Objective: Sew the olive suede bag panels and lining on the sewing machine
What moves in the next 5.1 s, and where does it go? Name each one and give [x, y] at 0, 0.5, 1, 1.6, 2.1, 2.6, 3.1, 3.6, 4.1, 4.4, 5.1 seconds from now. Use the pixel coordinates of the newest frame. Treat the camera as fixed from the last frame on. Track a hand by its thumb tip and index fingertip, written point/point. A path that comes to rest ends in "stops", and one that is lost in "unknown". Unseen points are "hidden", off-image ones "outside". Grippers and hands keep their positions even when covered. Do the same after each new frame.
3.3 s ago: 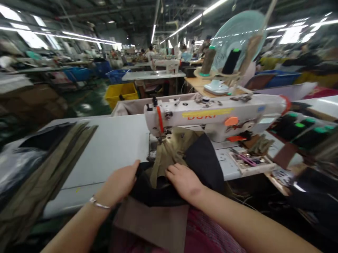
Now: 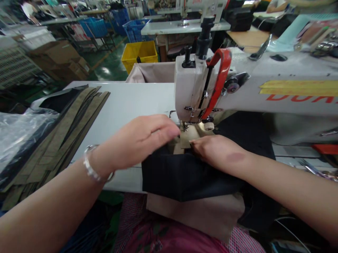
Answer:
olive suede and black bag panels with lining: [198, 165] [193, 167] [185, 157] [190, 151] [188, 166] [189, 165] [190, 166] [190, 166] [189, 166] [189, 167] [191, 175]
left hand: [182, 135]/[186, 138] [159, 175]/[154, 179] [169, 147]/[176, 144] [184, 149]/[188, 142] [179, 141]/[181, 140] [181, 139]/[184, 138] [183, 139]/[184, 138] [184, 141]/[182, 141] [184, 142]/[183, 141] [178, 151]/[179, 148] [187, 137]/[179, 144]
right hand: [198, 150]/[196, 155] [198, 150]/[197, 154] [191, 147]/[189, 152] [196, 143]/[189, 142] [191, 140]/[188, 138] [190, 141]/[187, 139] [189, 142]/[188, 137] [191, 139]/[189, 138] [187, 144]/[189, 140] [188, 152]/[186, 154] [190, 164]/[182, 152]

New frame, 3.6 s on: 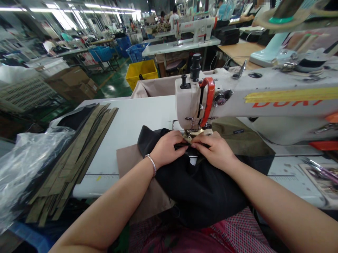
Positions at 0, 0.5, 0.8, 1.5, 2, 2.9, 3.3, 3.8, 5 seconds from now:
olive suede and black bag panels with lining: [195, 171] [195, 171] [195, 172] [197, 180] [198, 180] [199, 181] [198, 181] [196, 180] [195, 173]
left hand: [187, 147]/[186, 148] [188, 149]/[187, 148] [183, 157]/[184, 155] [190, 144]/[183, 150] [191, 140]/[182, 150] [191, 137]/[184, 146] [187, 155]/[191, 153] [186, 157]/[191, 156] [188, 140]/[182, 149]
right hand: [194, 145]/[192, 145] [191, 150]/[192, 146] [192, 158]/[191, 159] [196, 169]/[187, 158] [197, 168]/[189, 159] [197, 169]/[188, 159] [197, 169]/[190, 161] [197, 168]/[192, 155] [196, 160]/[190, 153]

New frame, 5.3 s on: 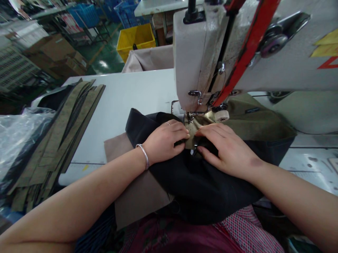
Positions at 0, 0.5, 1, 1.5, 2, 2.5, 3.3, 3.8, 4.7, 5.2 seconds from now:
olive suede and black bag panels with lining: [196, 163] [196, 161] [196, 158] [195, 157] [193, 156] [194, 155] [194, 154] [194, 156] [190, 150] [205, 154]
left hand: [186, 142]/[191, 138] [186, 138]/[191, 137] [185, 134]/[190, 133] [185, 134]/[190, 132] [178, 134]/[190, 130] [179, 129]/[181, 129] [176, 125]/[179, 124] [177, 124]/[180, 124] [184, 114]/[186, 116] [183, 128]/[181, 125]
right hand: [200, 148]/[195, 137] [200, 147]/[193, 136] [200, 141]/[193, 131] [199, 140]/[193, 130] [198, 140]/[192, 130] [196, 129]/[195, 129] [195, 126]/[192, 123] [192, 127]/[191, 123] [195, 128]/[193, 131] unknown

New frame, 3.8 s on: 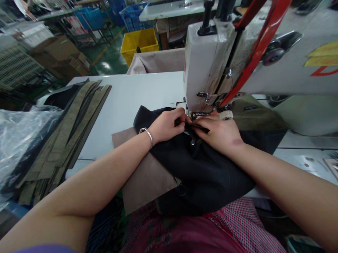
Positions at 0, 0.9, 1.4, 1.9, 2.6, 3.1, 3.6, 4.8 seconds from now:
olive suede and black bag panels with lining: [198, 155] [194, 150] [208, 153] [207, 158] [212, 164] [212, 163] [213, 162] [208, 163]
left hand: [182, 124]/[185, 124] [188, 115]/[190, 117] [187, 128]/[185, 125] [186, 138]/[195, 128] [190, 131]/[196, 128] [190, 132]/[196, 128] [191, 132]/[196, 127] [186, 129]/[193, 129]
right hand: [196, 127]/[195, 123] [199, 128]/[196, 131] unknown

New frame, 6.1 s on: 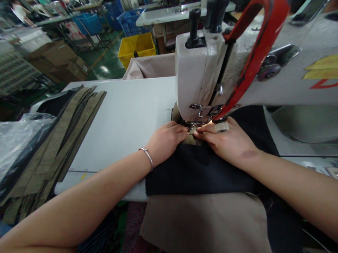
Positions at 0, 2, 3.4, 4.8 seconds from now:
olive suede and black bag panels with lining: [206, 173] [205, 165] [200, 135] [197, 137]
left hand: [185, 137]/[189, 136] [183, 131]/[188, 132] [185, 150]/[193, 143] [187, 152]/[194, 143]
right hand: [204, 136]/[196, 136] [205, 131]/[198, 132] [206, 165]/[195, 151] [203, 145]/[195, 136]

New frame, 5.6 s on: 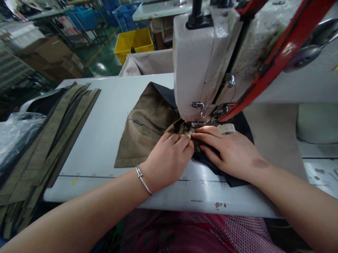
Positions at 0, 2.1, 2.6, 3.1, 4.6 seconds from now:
olive suede and black bag panels with lining: [198, 138] [200, 137] [200, 137] [198, 140] [205, 137]
left hand: [190, 154]/[195, 144] [189, 152]/[196, 142] [190, 153]/[195, 143] [190, 153]/[195, 144] [208, 162]/[202, 150]

